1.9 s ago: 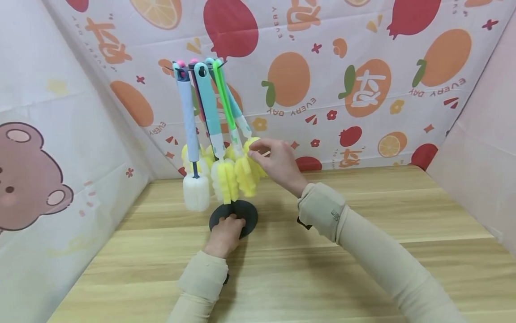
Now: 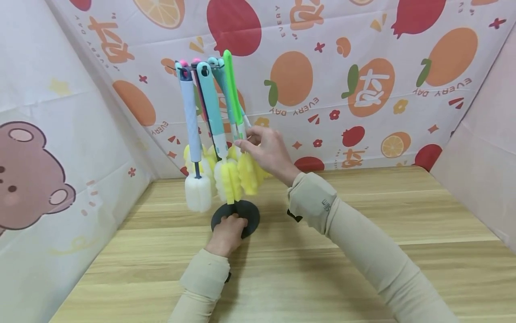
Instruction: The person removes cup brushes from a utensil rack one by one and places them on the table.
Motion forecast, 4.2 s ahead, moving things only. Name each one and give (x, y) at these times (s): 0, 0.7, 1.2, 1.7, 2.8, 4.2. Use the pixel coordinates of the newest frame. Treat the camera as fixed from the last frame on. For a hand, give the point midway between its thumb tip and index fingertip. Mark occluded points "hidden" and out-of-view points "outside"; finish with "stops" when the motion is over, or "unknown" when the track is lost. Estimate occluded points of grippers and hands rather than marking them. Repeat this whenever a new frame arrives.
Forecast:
green-handled yellow sponge brush: (241, 131) (252, 136) (265, 146) (268, 147) (279, 157) (290, 168)
right hand: (224, 141) (234, 148) (247, 157) (249, 157) (259, 167) (270, 177)

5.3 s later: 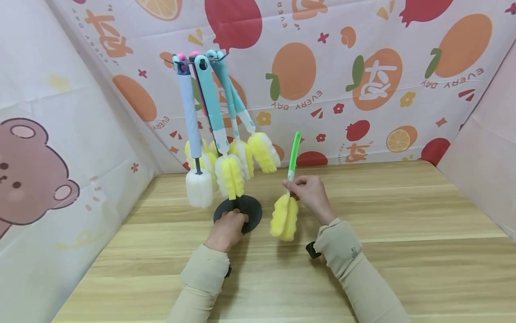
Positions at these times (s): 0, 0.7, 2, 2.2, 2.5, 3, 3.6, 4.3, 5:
green-handled yellow sponge brush: (291, 177) (281, 191) (272, 205) (272, 208) (271, 211) (269, 214) (264, 218) stops
right hand: (272, 186) (264, 201) (257, 212) (257, 213) (257, 214) (255, 218) (250, 221) (254, 222) (255, 224)

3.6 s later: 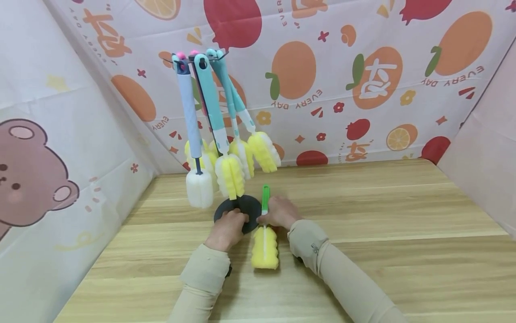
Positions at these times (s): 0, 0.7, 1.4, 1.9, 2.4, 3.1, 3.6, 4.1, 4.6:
right hand: (250, 221) (254, 222) (255, 224) (261, 209) (264, 199) (266, 185) (266, 174) (263, 166) (260, 160)

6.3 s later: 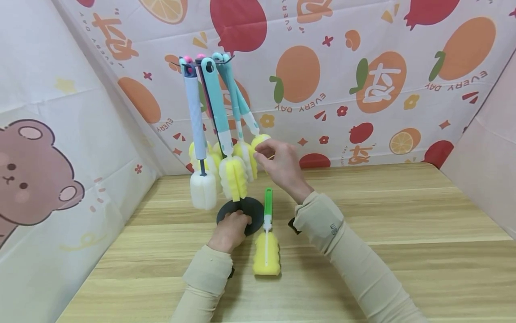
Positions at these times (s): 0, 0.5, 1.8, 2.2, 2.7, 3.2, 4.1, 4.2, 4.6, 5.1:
right hand: (241, 152) (233, 152) (212, 144) (207, 143) (208, 147) (210, 149) (211, 146) stops

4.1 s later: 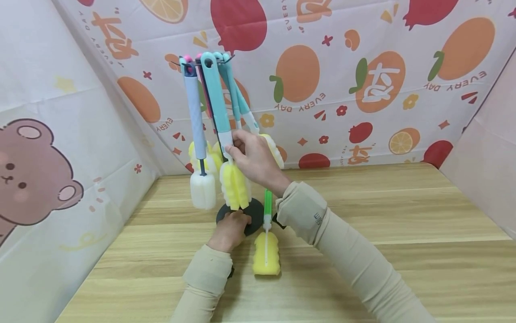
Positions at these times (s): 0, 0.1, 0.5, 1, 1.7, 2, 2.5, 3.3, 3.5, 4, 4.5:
teal-handled yellow and white sponge brush: (226, 134) (225, 134) (227, 135) (228, 135) (230, 135) (231, 135) (235, 139) (245, 143) (247, 143) (255, 145) (258, 146)
right hand: (211, 146) (211, 146) (213, 147) (215, 148) (217, 147) (218, 146) (221, 149) (232, 152) (234, 152) (241, 155) (244, 157)

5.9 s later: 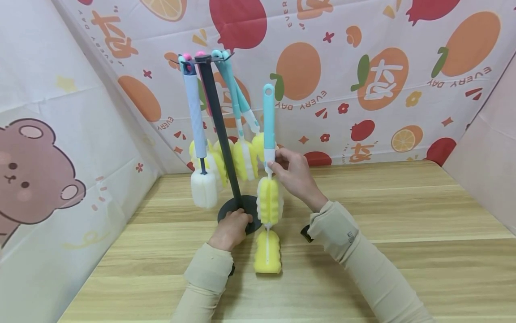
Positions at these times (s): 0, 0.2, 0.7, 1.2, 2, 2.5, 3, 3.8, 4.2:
teal-handled yellow and white sponge brush: (269, 152) (270, 154) (274, 157) (278, 162) (284, 168) (287, 171) (293, 172) (294, 179) (294, 183)
right hand: (254, 161) (255, 163) (258, 167) (262, 171) (268, 175) (272, 178) (277, 178) (279, 184) (281, 189)

